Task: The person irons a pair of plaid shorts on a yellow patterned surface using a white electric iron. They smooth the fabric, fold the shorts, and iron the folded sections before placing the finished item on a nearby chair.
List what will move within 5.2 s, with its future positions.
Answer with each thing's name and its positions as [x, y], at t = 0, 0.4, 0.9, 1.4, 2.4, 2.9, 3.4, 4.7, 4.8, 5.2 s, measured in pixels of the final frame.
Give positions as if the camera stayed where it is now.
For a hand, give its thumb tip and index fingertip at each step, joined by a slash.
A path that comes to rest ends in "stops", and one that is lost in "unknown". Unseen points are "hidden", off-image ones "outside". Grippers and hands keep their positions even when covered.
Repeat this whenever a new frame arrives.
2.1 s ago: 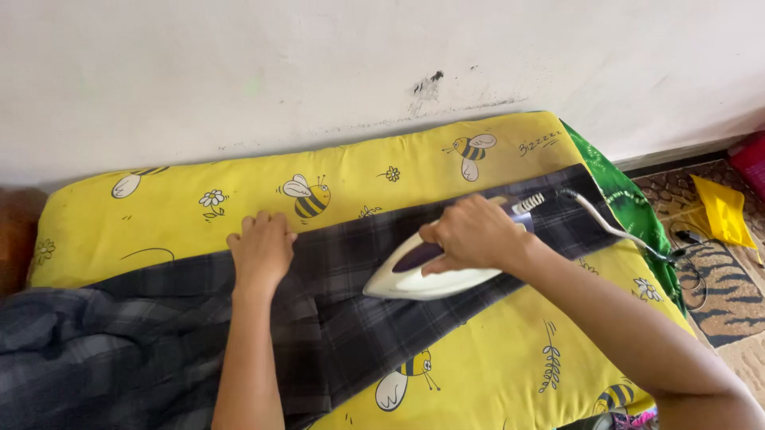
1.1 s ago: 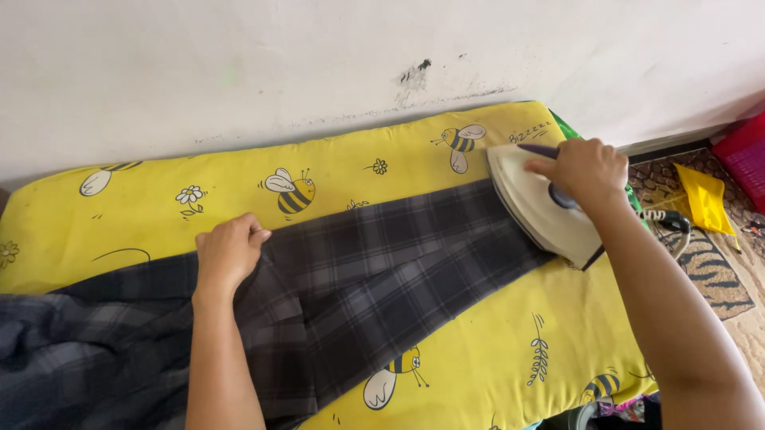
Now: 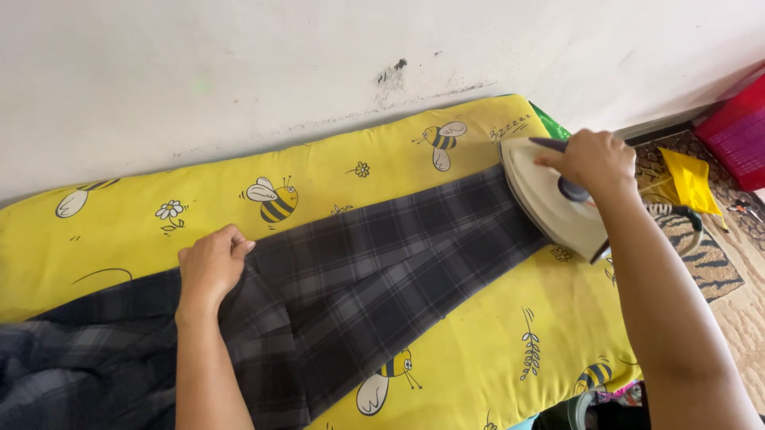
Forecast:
white and purple electric iron: [559, 197] [557, 241] [484, 154] [558, 246] [522, 113] stops
dark gray plaid pants: [293, 313] [294, 312] [290, 309] [294, 305] [289, 312] [341, 298] [353, 307] [364, 292] [364, 292] [371, 284]
left hand: [251, 243]/[240, 256] [252, 243]/[242, 257] [252, 246]/[245, 253] [253, 247]/[247, 254] [252, 243]/[242, 255] [303, 214]/[298, 223] [141, 310]/[111, 291] [291, 424]/[278, 372] outside/[281, 393] outside
right hand: [532, 156]/[585, 167] [525, 207]/[570, 211] [456, 136]/[484, 122] [547, 241]/[571, 222] [548, 166]/[570, 167] [636, 167]/[646, 180] [573, 190]/[585, 175] unknown

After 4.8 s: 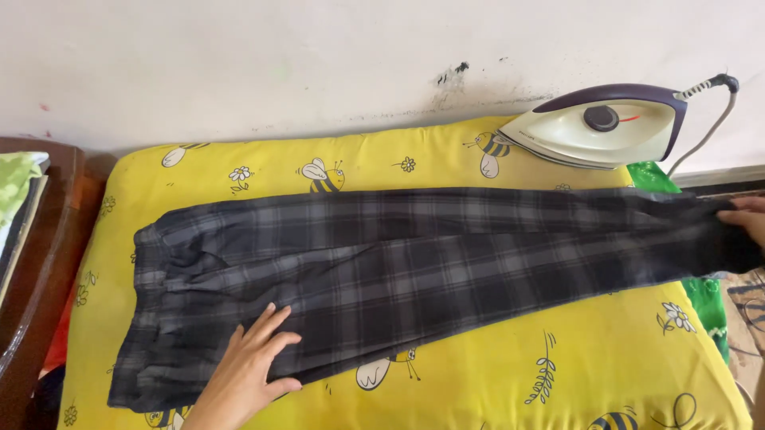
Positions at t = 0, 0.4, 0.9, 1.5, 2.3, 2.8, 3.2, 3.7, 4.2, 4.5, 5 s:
white and purple electric iron: [598, 127] [598, 127] [598, 127] [598, 127] [598, 127] [598, 127] [598, 127] [576, 168] [554, 209] [460, 298] [375, 334]
dark gray plaid pants: [388, 275] [396, 269] [395, 273] [385, 277] [397, 275] [371, 275] [369, 277] [368, 270] [347, 279] [324, 277] [321, 266]
left hand: [296, 386]/[297, 344] [270, 377]/[268, 375] [281, 401]/[276, 394] [294, 378]/[292, 362] [198, 213]/[197, 218] [192, 247]/[180, 265] [206, 209]/[192, 212] [297, 342]/[291, 319] [169, 395]/[180, 375] [127, 402]/[146, 401] [135, 397]/[148, 406]

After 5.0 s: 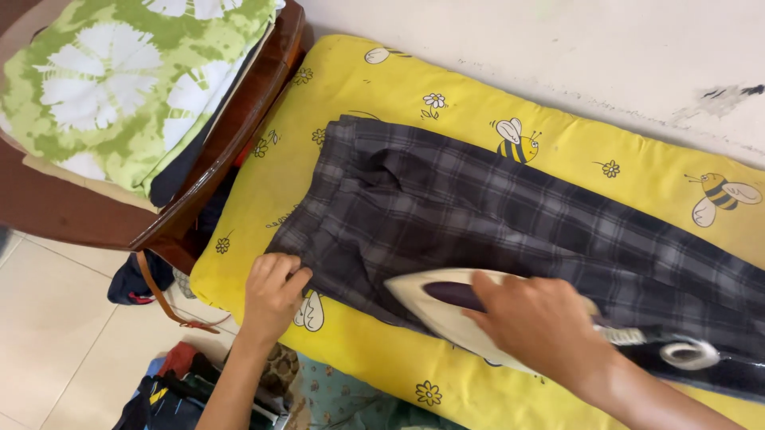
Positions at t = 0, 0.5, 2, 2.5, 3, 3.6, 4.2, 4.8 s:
white and purple electric iron: [490, 313] [485, 301] [455, 167] [570, 197] [531, 215] [427, 217] [557, 310] [491, 328]
dark gray plaid pants: [520, 233] [512, 231] [506, 262] [515, 262] [506, 286] [498, 281] [518, 230] [534, 250]
left hand: [295, 264]/[303, 277] [280, 269]/[301, 276] [352, 121]/[334, 125] [349, 121]/[328, 124] [326, 169]/[316, 185] [324, 170]/[315, 186] [310, 195]/[296, 212] [299, 208]/[291, 227]
right hand: [467, 313]/[494, 293] [461, 299]/[495, 286] [427, 157]/[452, 130] [539, 170]/[579, 156] [508, 199]/[551, 178] [393, 216]/[415, 188] [525, 298]/[579, 282] [461, 341]/[497, 321]

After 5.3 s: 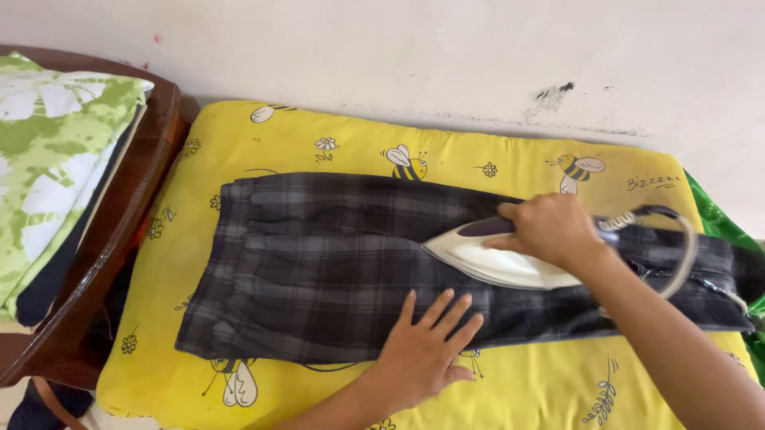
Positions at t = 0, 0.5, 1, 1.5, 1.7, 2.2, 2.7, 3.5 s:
white and purple electric iron: [514, 252] [509, 254] [698, 329] [513, 326] [605, 329] [590, 228] [530, 196] [644, 306]
left hand: [474, 378]/[479, 318] [458, 394]/[466, 335] [413, 381]/[413, 318] [410, 380]/[403, 313] [414, 384]/[404, 313] [466, 239]/[447, 205] [420, 207]/[400, 182] [427, 208]/[405, 176]
right hand: [485, 247]/[516, 223] [477, 249]/[508, 225] [684, 316]/[735, 316] [486, 341]/[522, 323] [573, 323]/[624, 316] [566, 200]/[598, 194] [499, 183]/[528, 167] [620, 302]/[666, 299]

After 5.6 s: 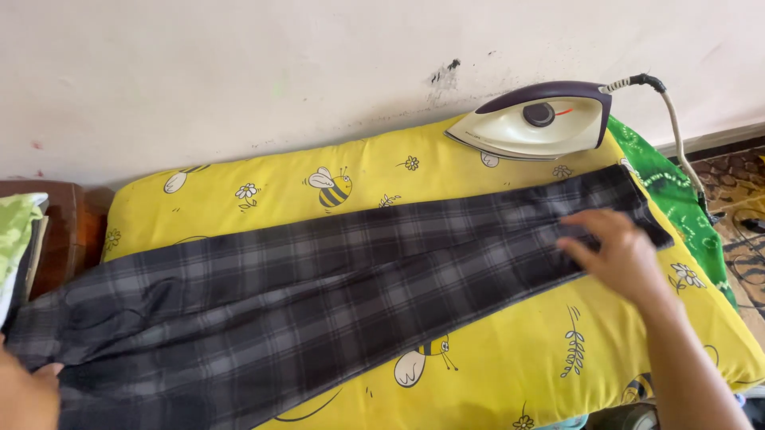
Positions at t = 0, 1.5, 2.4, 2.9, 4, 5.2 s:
white and purple electric iron: [532, 122] [532, 122] [532, 122] [532, 122] [493, 251] [575, 233]
dark gray plaid pants: hidden [358, 293] [359, 289] [360, 285] [328, 295] [344, 287]
right hand: [561, 246]/[564, 223] [619, 162]/[635, 172] [607, 164]/[633, 166] [604, 135]/[620, 122] [473, 282]/[497, 240] [549, 198]/[583, 194]

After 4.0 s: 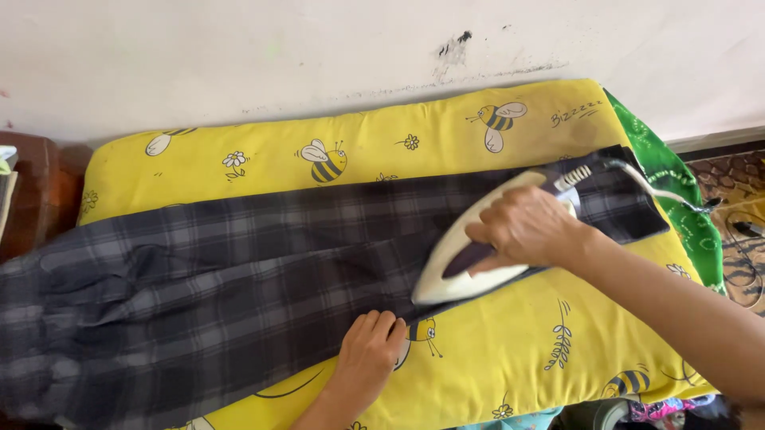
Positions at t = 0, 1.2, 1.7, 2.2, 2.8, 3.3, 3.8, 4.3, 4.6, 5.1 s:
white and purple electric iron: [490, 241] [575, 229] [646, 238] [626, 247] [643, 305] [643, 305] [643, 305] [627, 302] [637, 302] [578, 206]
dark gray plaid pants: [317, 275] [334, 267] [334, 267] [334, 267] [347, 263] [344, 263] [341, 267] [326, 260] stops
left hand: [391, 328]/[400, 323] [457, 216]/[429, 179] [459, 219]/[435, 179] [458, 219]/[435, 179] [543, 187]/[535, 171] [547, 178]/[536, 171] [542, 171]/[533, 171] [540, 166]/[526, 154] [507, 175]/[507, 150] [520, 189]/[523, 161]
right hand: [467, 272]/[496, 231] [554, 191]/[589, 190] [623, 200]/[672, 203] [605, 203]/[654, 210] [603, 162]/[600, 158] [575, 174]/[568, 164] [617, 163]/[619, 160] [670, 322]/[605, 262] [658, 274]/[641, 229] [586, 162]/[585, 137]

